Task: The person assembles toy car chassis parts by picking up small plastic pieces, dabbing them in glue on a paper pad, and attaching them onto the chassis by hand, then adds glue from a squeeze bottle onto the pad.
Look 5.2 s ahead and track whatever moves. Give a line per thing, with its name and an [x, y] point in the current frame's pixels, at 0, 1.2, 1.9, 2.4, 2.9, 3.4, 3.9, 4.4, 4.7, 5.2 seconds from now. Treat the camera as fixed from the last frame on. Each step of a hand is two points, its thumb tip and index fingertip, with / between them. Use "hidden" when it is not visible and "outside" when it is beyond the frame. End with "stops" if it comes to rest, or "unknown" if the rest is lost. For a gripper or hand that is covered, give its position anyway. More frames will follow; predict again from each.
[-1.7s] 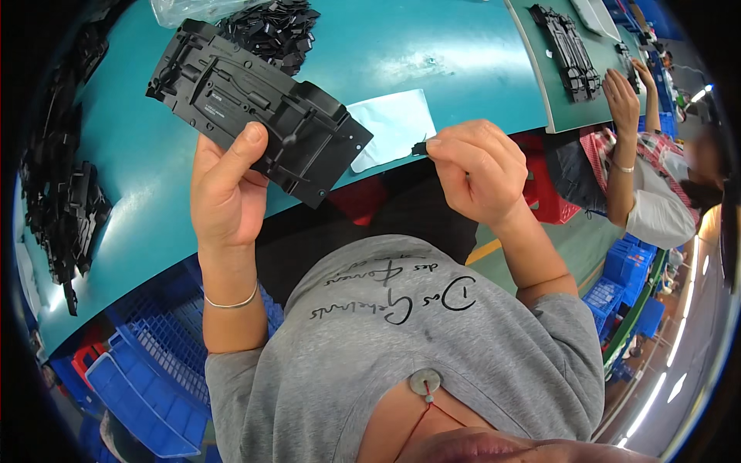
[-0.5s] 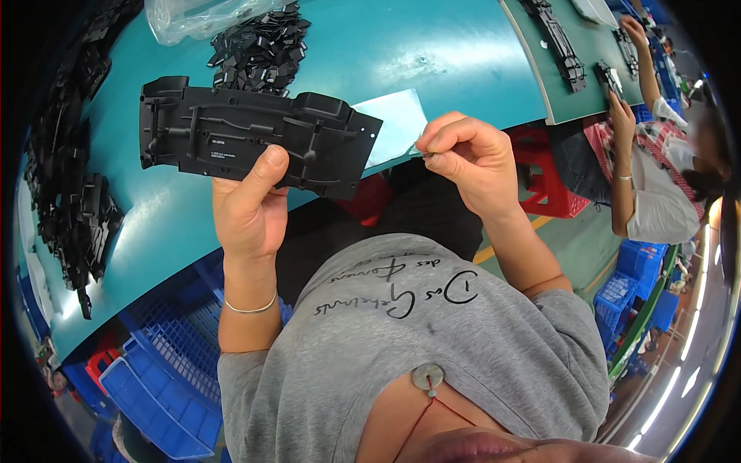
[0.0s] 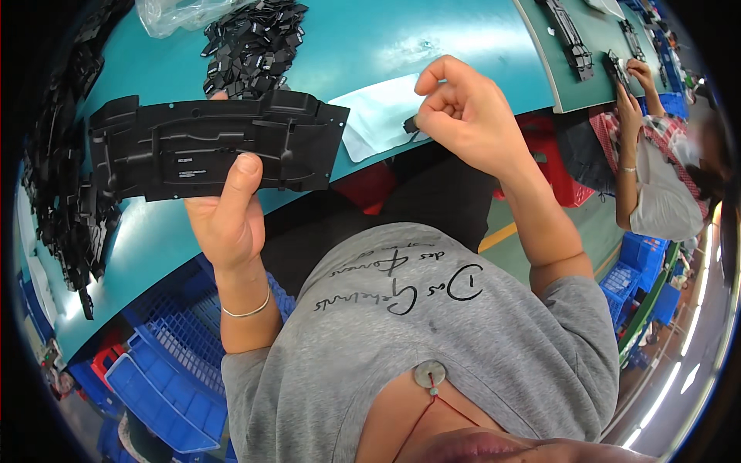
black toy car chassis: [218, 146] [249, 200] [272, 212] [276, 213] [284, 216] [244, 179] [206, 194] [214, 195] [217, 173] [230, 158]
small black plastic piece: [411, 124] [374, 102] [373, 100] [373, 102] [374, 104] hidden hidden hidden hidden hidden
small black plastic piece: hidden hidden hidden hidden hidden hidden hidden [316, 49] [358, 43] [408, 72]
left hand: [246, 156]/[218, 103] [337, 179]/[263, 120] [359, 185]/[302, 126] [363, 186]/[329, 135] [370, 199]/[322, 133] [311, 169]/[252, 117] [248, 186]/[216, 152] [262, 186]/[239, 153] [258, 180]/[237, 149] [260, 168]/[240, 128]
right hand: [430, 117]/[423, 95] [390, 105]/[405, 54] [381, 105]/[406, 61] [382, 108]/[407, 69] [386, 112]/[405, 75] [401, 101]/[405, 60] [315, 49]/[320, 40] [327, 51]/[339, 48] [364, 49]/[358, 43] [413, 76]/[394, 70]

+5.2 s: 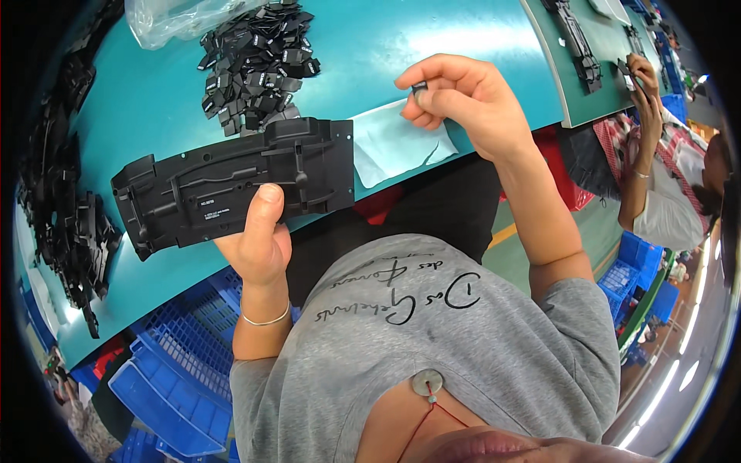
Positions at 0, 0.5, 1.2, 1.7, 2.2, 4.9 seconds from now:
small black plastic piece: [419, 88] [421, 121] [412, 135] stops
right hand: [425, 93]/[404, 86] [428, 118]/[427, 114] [432, 128]/[432, 123] [432, 127]/[432, 129] [435, 139]/[436, 136] [431, 129]/[429, 127]

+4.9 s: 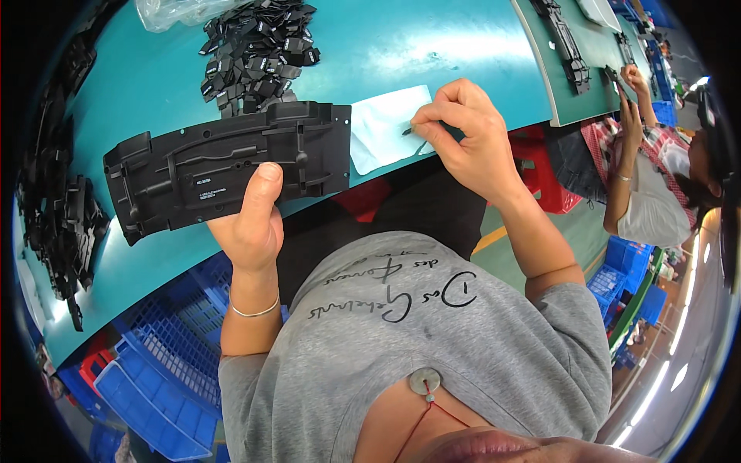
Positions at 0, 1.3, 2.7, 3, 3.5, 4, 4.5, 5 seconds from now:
black toy car chassis: [228, 168] hidden [229, 194] [230, 199] [237, 199] [240, 196] [241, 181] [231, 173]
small black plastic piece: [408, 131] [459, 104] [366, 172] [365, 171] [366, 173] [362, 174] stops
right hand: [425, 123]/[423, 120] [471, 102]/[463, 102] [377, 171]/[388, 137] [379, 173]/[388, 140] [377, 172]/[390, 144] [381, 172]/[386, 144] [377, 168]/[387, 142] [373, 173]/[378, 138]

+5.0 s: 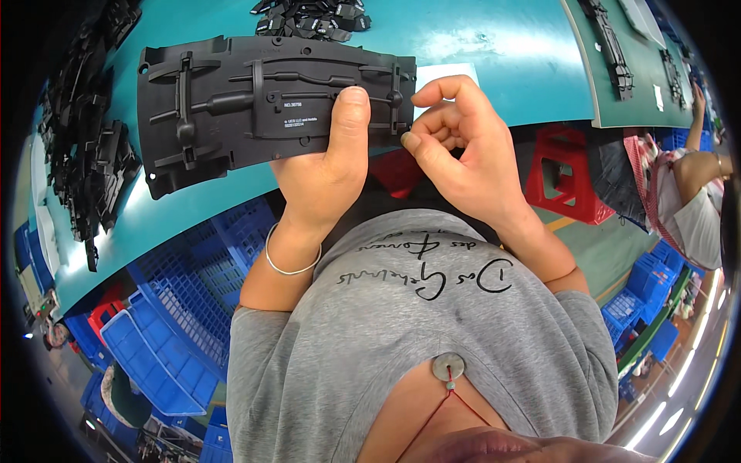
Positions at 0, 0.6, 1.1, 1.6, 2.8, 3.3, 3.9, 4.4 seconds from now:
black toy car chassis: [276, 104] [311, 79] [538, 39] [602, 49] [618, 53] stops
black toy car chassis: hidden hidden hidden hidden [131, 97] [132, 96] [59, 115] [290, 9]
small black plastic piece: hidden hidden hidden hidden hidden hidden [440, 8] [497, 58]
left hand: [355, 90]/[358, 93] [355, 85]/[353, 51] [572, 122]/[560, 68] [344, 94]/[337, 58] [140, 95]/[117, 91] [134, 103]/[112, 94] unknown
right hand: [416, 138]/[424, 104] [410, 169]/[442, 48] [546, 129]/[593, 69] [605, 86]/[632, 78] [519, 40]/[529, 2] [367, 27]/[383, 17] [442, 11]/outside [505, 61]/[489, 49]

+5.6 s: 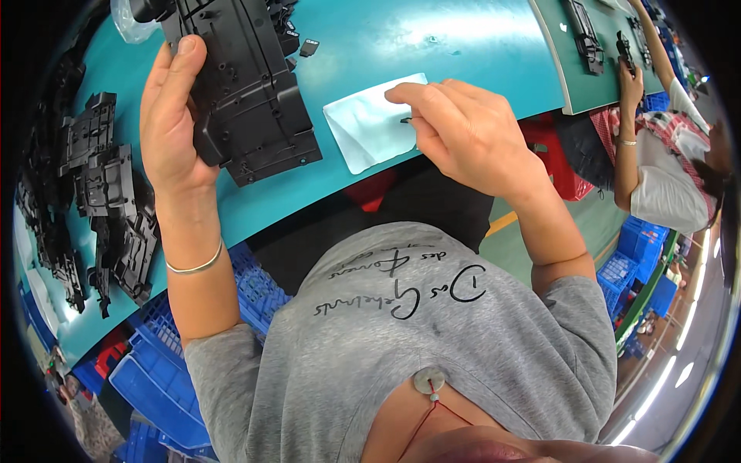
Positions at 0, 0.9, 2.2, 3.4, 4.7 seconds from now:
black toy car chassis: [241, 75] [252, 82] [250, 85] [246, 70] [252, 138]
small black plastic piece: [408, 120] [404, 120] [400, 123] [476, 102] [402, 119]
left hand: [187, 47]/[206, 28] [192, 44]/[216, 27] [185, 43]/[208, 29] [212, 48]/[232, 38] [229, 158]/[260, 99]
right hand: [430, 116]/[404, 101] [429, 118]/[416, 110] [423, 118]/[419, 114] [485, 100]/[476, 98] [424, 112]/[421, 114]

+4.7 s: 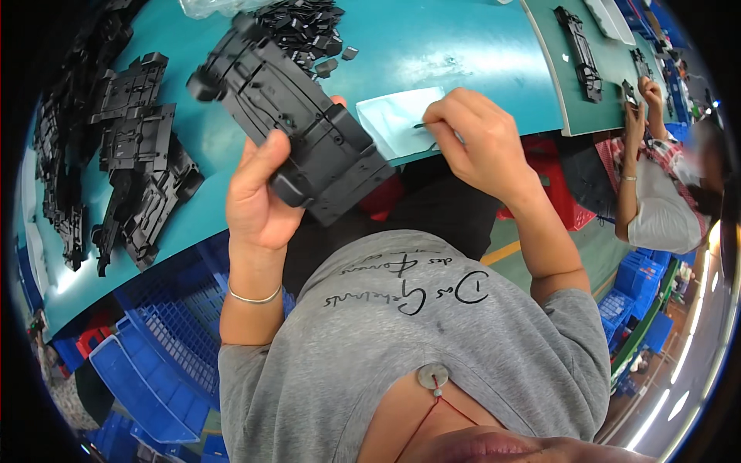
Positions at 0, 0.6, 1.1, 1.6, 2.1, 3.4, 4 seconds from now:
black toy car chassis: [292, 119] [240, 142] [339, 221] [321, 167] [378, 198] [231, 157] [261, 127]
small black plastic piece: [420, 125] [437, 120] [444, 80] [447, 69] [391, 34] [426, 97] [459, 134]
left hand: [272, 128]/[302, 89] [272, 166]/[275, 129] [363, 230]/[357, 217] [331, 152]/[333, 122] [390, 211]/[404, 179] [284, 163]/[265, 97] [289, 160]/[289, 99]
right hand: [439, 120]/[437, 121] [451, 126]/[451, 119] [453, 83]/[465, 52] [453, 75]/[468, 38] [402, 41]/[411, 16] [439, 99]/[448, 49] [467, 135]/[448, 59]

